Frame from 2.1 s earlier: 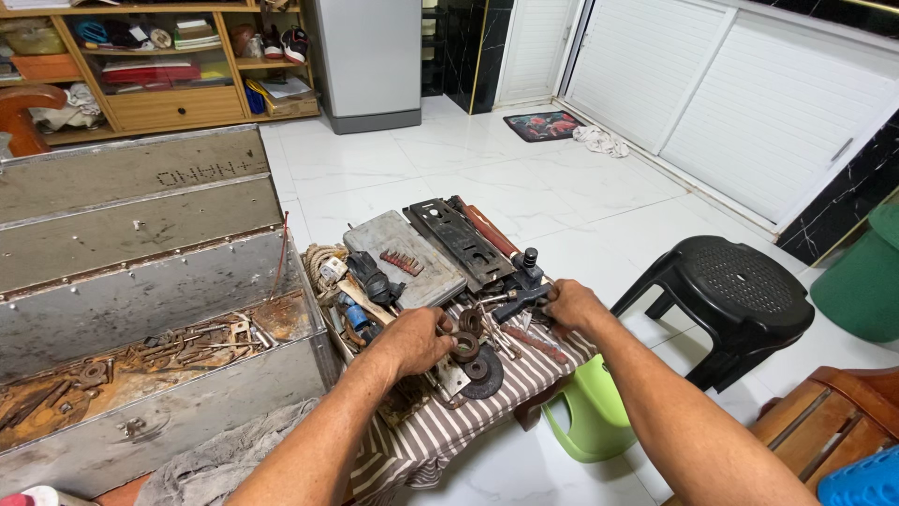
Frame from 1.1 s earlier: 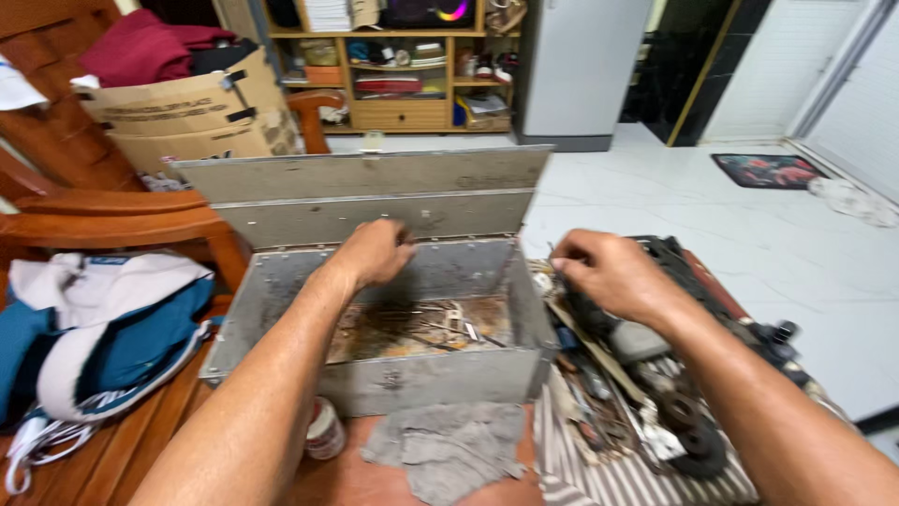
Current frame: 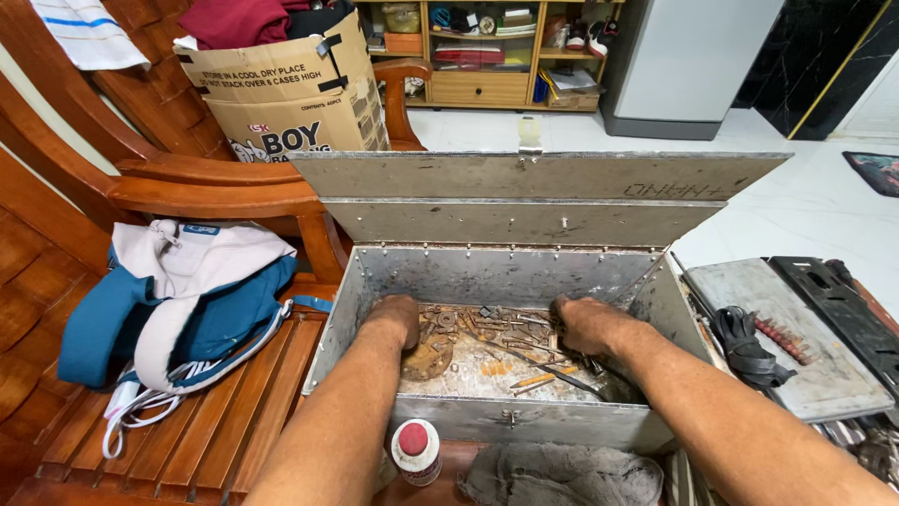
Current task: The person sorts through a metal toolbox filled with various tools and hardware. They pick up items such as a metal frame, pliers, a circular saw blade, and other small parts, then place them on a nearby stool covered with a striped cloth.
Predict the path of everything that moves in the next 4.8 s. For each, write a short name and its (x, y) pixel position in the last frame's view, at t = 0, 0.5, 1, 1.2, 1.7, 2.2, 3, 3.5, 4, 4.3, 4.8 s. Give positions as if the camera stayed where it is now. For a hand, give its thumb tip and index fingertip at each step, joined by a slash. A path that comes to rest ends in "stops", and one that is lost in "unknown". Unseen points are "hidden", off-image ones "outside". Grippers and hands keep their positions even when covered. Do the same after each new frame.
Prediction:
rusty circular saw blade: (426, 354) (426, 360) (446, 333) (461, 319) (533, 302) (668, 312) outside outside outside (897, 358) outside
left hand: (403, 337)/(404, 327) (413, 346)/(405, 331) (451, 320)/(441, 316) (455, 298)/(452, 299) (509, 291)/(512, 279) (582, 310)/(599, 288) (870, 403)/(856, 363) (872, 370)/(846, 329) (643, 356)/(631, 328) (654, 367)/(617, 334) (670, 378)/(632, 351)
right hand: (574, 333)/(564, 314) (563, 337)/(565, 310) (566, 337)/(564, 309) (565, 334)/(568, 309) (562, 314)/(555, 307) (730, 315)/(699, 287) outside outside outside outside outside

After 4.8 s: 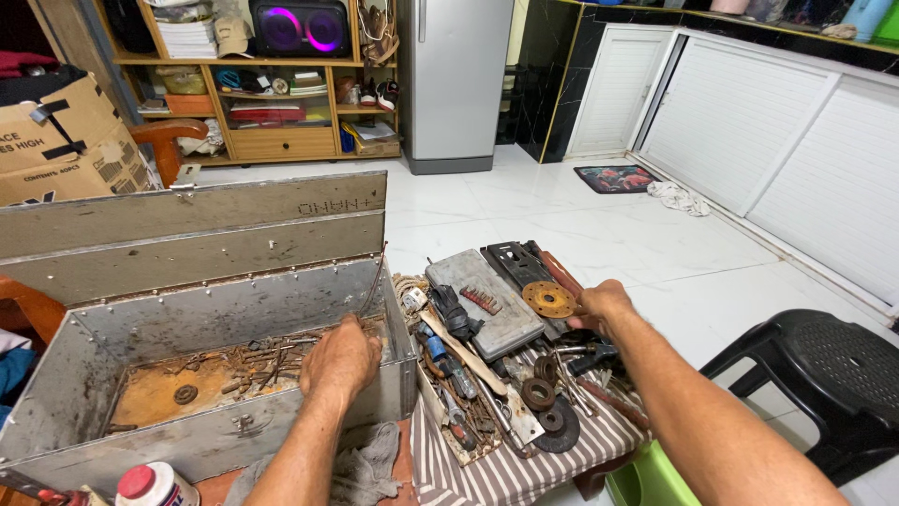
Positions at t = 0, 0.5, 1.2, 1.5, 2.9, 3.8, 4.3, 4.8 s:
small round rusty washer: (185, 394) (185, 394) (185, 394) hidden (383, 271) (561, 340) hidden hidden
left hand: (375, 341)/(353, 331) (362, 344)/(359, 333) (150, 410)/(145, 411) (201, 429)/(190, 441) (372, 267)/(389, 277) (482, 332)/(486, 322) (428, 293)/(430, 283) (251, 395)/(242, 400)
right hand: (580, 299)/(583, 306) (466, 267)/(466, 273) (305, 339)/(309, 335) (289, 379)/(286, 389) (384, 288)/(387, 264) (558, 352)/(559, 346) (549, 372)/(550, 352) (356, 312)/(363, 305)

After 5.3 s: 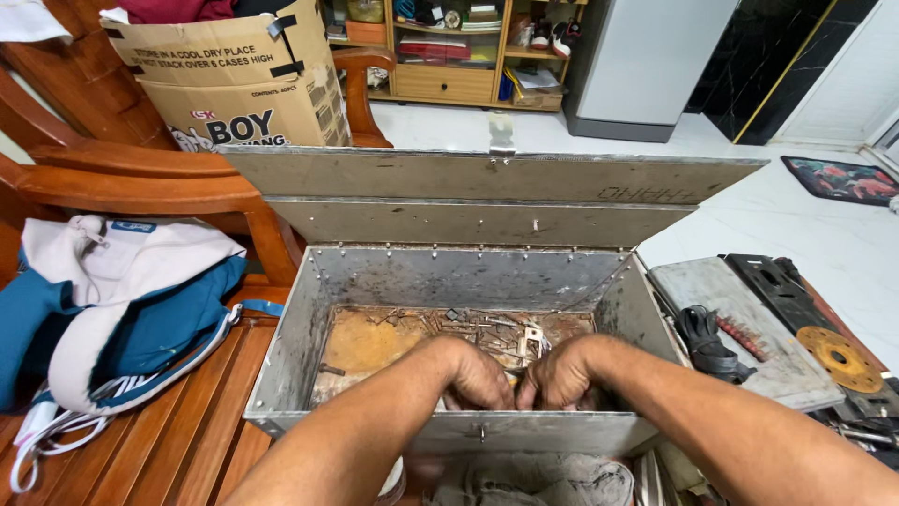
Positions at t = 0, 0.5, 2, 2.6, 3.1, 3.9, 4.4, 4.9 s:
thin metal rod: hidden hidden hidden hidden hidden hidden (492, 314) (516, 307)
left hand: (505, 417)/(503, 418) (445, 328)/(444, 318) (423, 348)/(424, 329) (420, 343)/(415, 328) (437, 324)/(440, 317) (449, 328)/(454, 325) (472, 329)/(471, 326) (507, 340)/(504, 338)
right hand: (545, 424)/(531, 426) (576, 317)/(573, 319) (576, 323)/(565, 322) (555, 326)/(551, 323) (556, 319)/(548, 320) (552, 321)/(547, 320) (555, 321)/(549, 321) (553, 306)/(553, 304)

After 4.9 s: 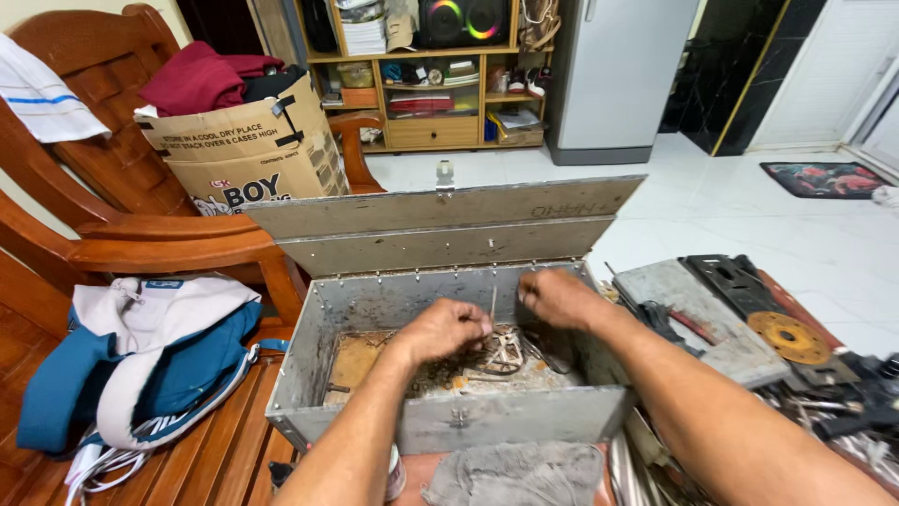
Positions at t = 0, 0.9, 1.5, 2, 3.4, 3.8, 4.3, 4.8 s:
thin metal rod: (493, 304) (497, 300) (507, 319) (506, 324) (614, 322) (780, 370) hidden hidden
left hand: (487, 332)/(487, 332) (506, 318)/(507, 306) (499, 308)/(503, 293) (500, 309)/(503, 299) (596, 285)/(594, 294) (751, 344)/(734, 346) (589, 321)/(580, 313) (528, 346)/(520, 329)
right hand: (523, 300)/(525, 299) (514, 333)/(529, 333) (512, 337)/(526, 345) (512, 341)/(523, 351) (635, 341)/(634, 329) (802, 391)/(801, 378) (710, 447)/(713, 438) (659, 408)/(665, 403)

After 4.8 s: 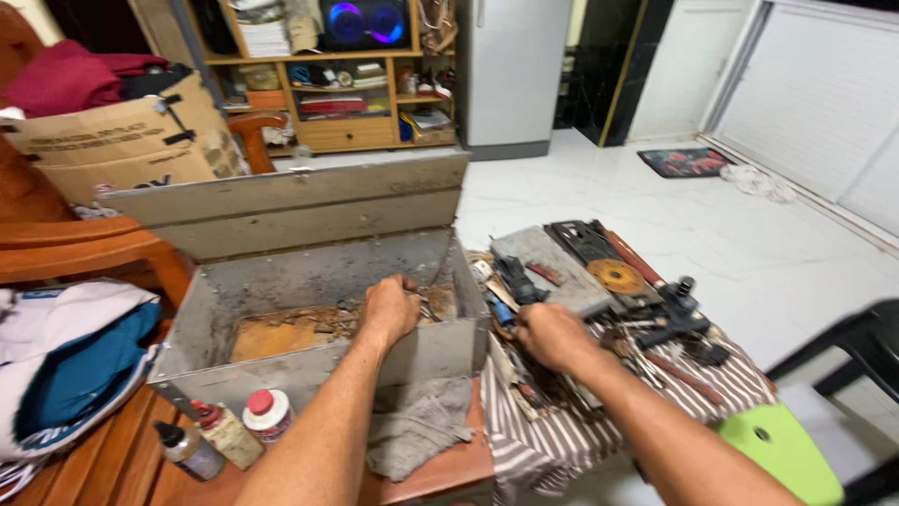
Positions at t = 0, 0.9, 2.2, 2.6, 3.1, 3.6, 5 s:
left hand: (416, 297)/(411, 285) (317, 317)/(321, 305) (276, 320)/(279, 318) (274, 326)/(275, 321) (261, 325)/(263, 322) (262, 338)/(263, 332) (304, 313)/(310, 303)
right hand: (518, 331)/(525, 328) (415, 304)/(411, 283) (426, 284)/(423, 286) (426, 284)/(417, 284) (427, 285)/(419, 284) (427, 287)/(420, 286) (398, 291)/(396, 279)

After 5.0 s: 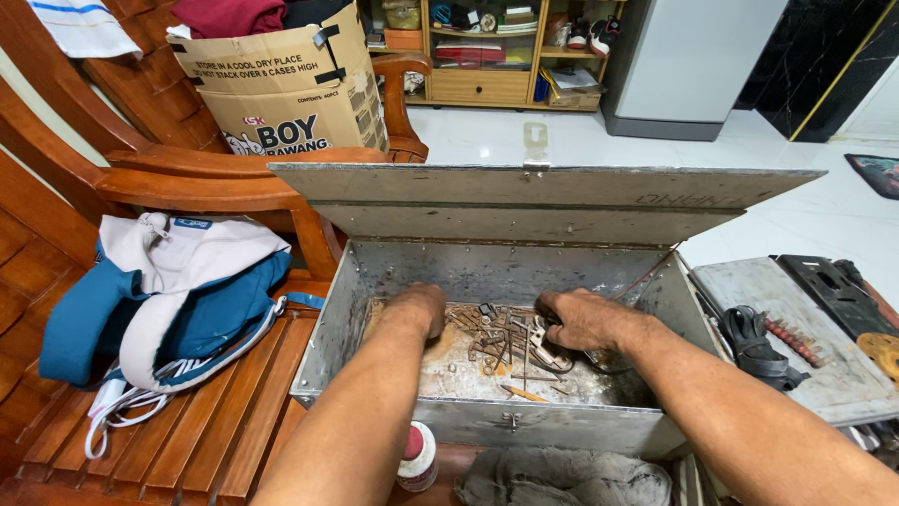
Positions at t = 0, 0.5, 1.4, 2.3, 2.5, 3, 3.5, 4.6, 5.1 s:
handful of small rusty hardware: hidden hidden (480, 320) (531, 296) (541, 294) (562, 309) hidden hidden hidden
left hand: (430, 329)/(435, 313) (437, 329)/(439, 316) (462, 336)/(458, 320) (525, 275)/(526, 279) (533, 280)/(519, 277) (554, 302)/(549, 296) (522, 279)/(522, 270) (508, 327)/(524, 305) (513, 331)/(527, 312)
right hand: (553, 331)/(548, 310) (537, 316)/(532, 307) (501, 333)/(499, 312) (545, 285)/(530, 286) (550, 272)/(540, 287) (557, 282)/(549, 292) (562, 269)/(566, 295) (570, 319)/(568, 291) (574, 301)/(572, 303)

